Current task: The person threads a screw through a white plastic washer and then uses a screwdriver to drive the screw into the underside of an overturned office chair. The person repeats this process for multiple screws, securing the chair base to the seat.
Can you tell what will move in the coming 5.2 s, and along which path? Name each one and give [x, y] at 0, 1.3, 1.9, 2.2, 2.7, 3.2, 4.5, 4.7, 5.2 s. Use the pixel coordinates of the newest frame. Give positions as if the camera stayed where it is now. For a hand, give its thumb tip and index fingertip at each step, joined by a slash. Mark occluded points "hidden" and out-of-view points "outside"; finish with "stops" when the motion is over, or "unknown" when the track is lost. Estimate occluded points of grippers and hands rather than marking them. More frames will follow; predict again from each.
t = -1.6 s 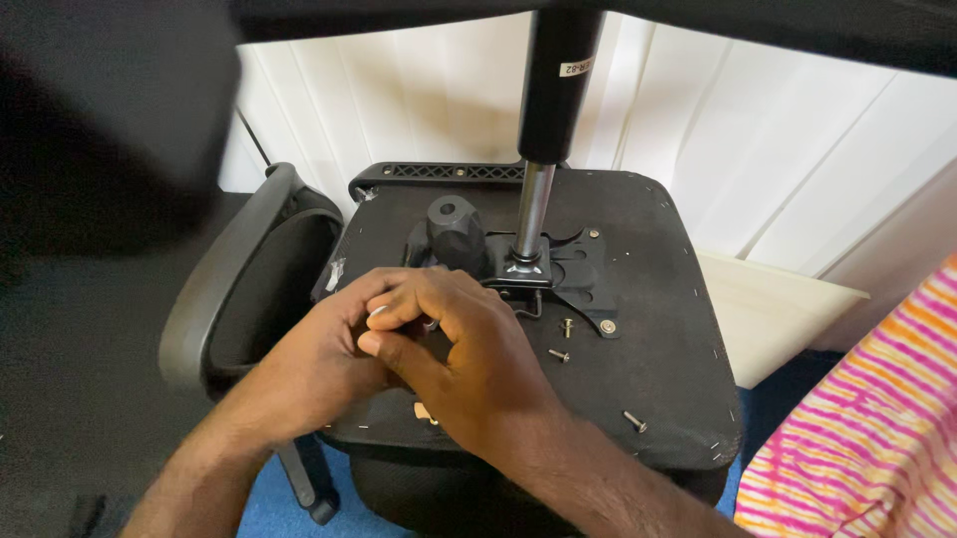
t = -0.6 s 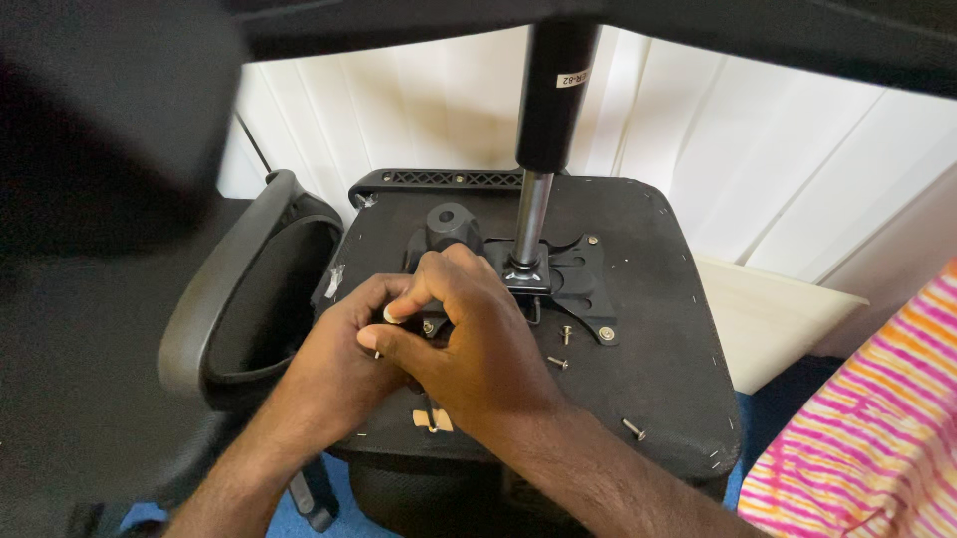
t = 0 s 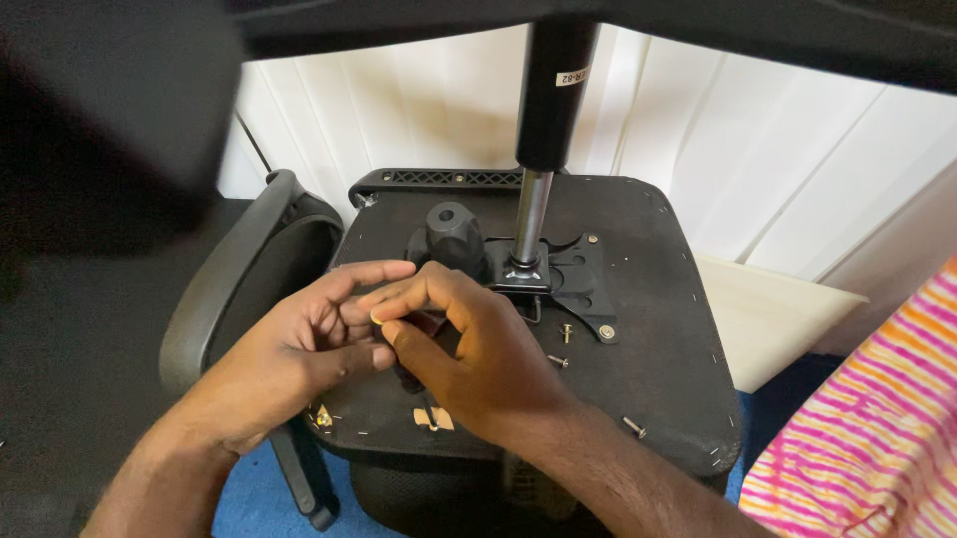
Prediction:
left hand: [386, 359]/[414, 270] [390, 354]/[406, 255] [414, 360]/[421, 282] [429, 357]/[427, 288] [383, 357]/[411, 261] [414, 353]/[423, 289] [410, 350]/[430, 296] [428, 352]/[437, 279] [382, 363]/[409, 276]
right hand: [388, 331]/[391, 320] [388, 321]/[385, 316] [356, 360]/[389, 328] [364, 355]/[397, 331] [396, 328]/[395, 324] [360, 356]/[404, 330] [356, 355]/[393, 327] [361, 343]/[399, 323] [384, 341]/[382, 326]

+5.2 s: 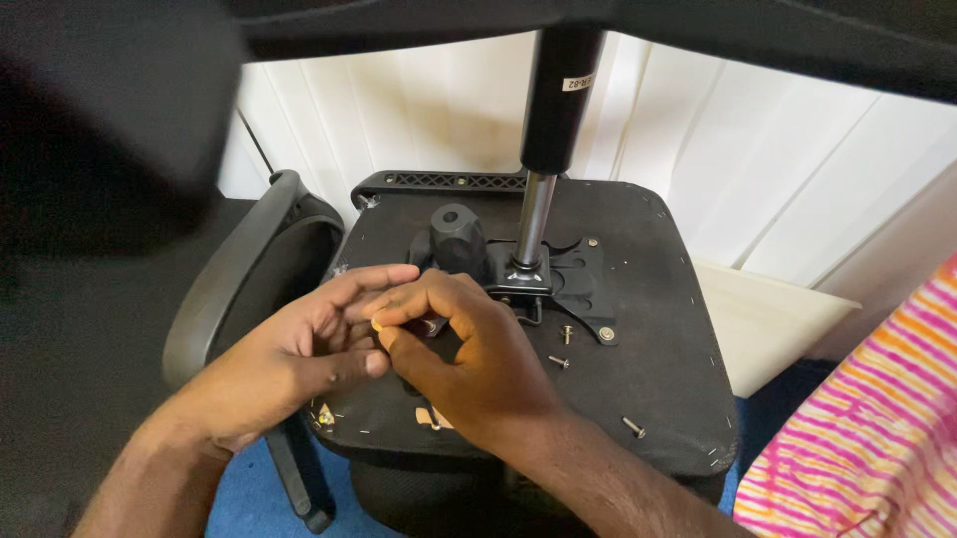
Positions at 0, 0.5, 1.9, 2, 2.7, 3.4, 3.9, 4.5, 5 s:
dark-handled screwdriver with white cap: [401, 366] [407, 366] [412, 366] [411, 365] [417, 359] [414, 350] [420, 353] [413, 350] [416, 360]
left hand: [387, 365]/[414, 279] [400, 364]/[428, 282] [409, 365]/[433, 272] [419, 363]/[433, 276] [416, 352]/[433, 279] [408, 353]/[422, 283] [443, 340]/[447, 281] [395, 350]/[423, 276] [420, 362]/[437, 298]
right hand: [390, 343]/[389, 328] [379, 346]/[405, 325] [388, 339]/[410, 318] [387, 348]/[410, 324] [390, 327]/[417, 320] [423, 307]/[418, 304] [387, 321]/[416, 310] [407, 305]/[395, 310] [392, 332]/[409, 318]

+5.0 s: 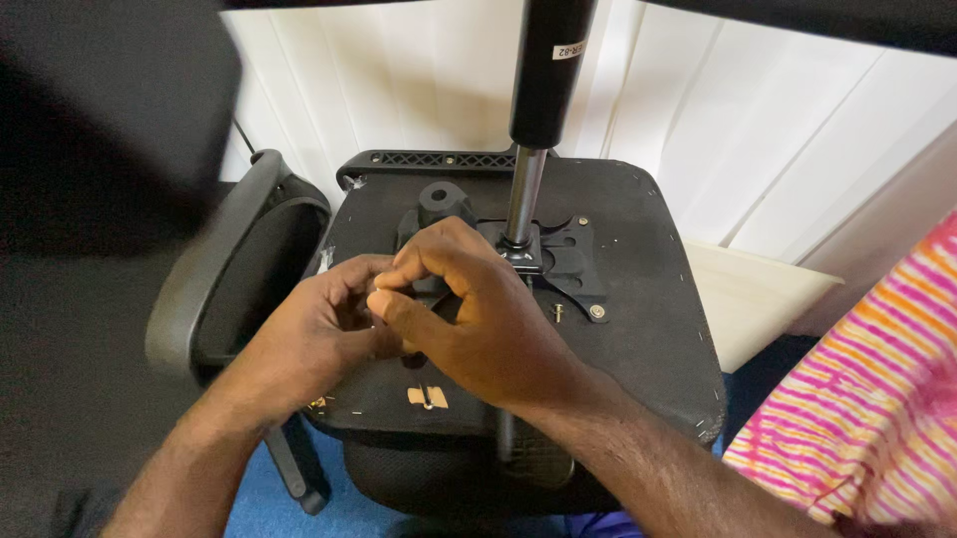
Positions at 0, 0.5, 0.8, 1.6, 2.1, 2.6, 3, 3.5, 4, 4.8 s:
left hand: [410, 339]/[426, 276] [412, 345]/[428, 273] [389, 340]/[409, 250] [427, 335]/[428, 280] [380, 340]/[407, 259] [410, 334]/[423, 269] [425, 331]/[425, 276] [386, 335]/[410, 260] [415, 336]/[422, 270] [389, 336]/[410, 252]
right hand: [380, 309]/[397, 294] [381, 311]/[400, 303] [393, 298]/[393, 296] [363, 321]/[394, 303] [389, 300]/[374, 299] [370, 328]/[401, 304] [361, 318]/[392, 304] [389, 299]/[393, 295] [362, 324]/[402, 303] [390, 304]/[412, 298]

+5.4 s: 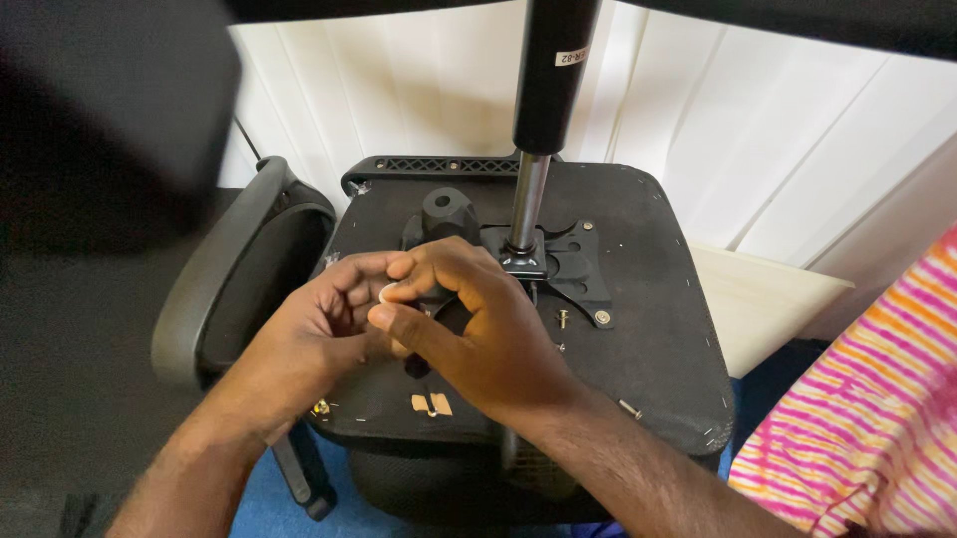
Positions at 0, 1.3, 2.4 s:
left hand: [406, 335]/[417, 264] [395, 349]/[418, 267] [395, 349]/[430, 281]
right hand: [374, 317]/[399, 301] [378, 320]/[396, 313] [411, 312]/[405, 297]

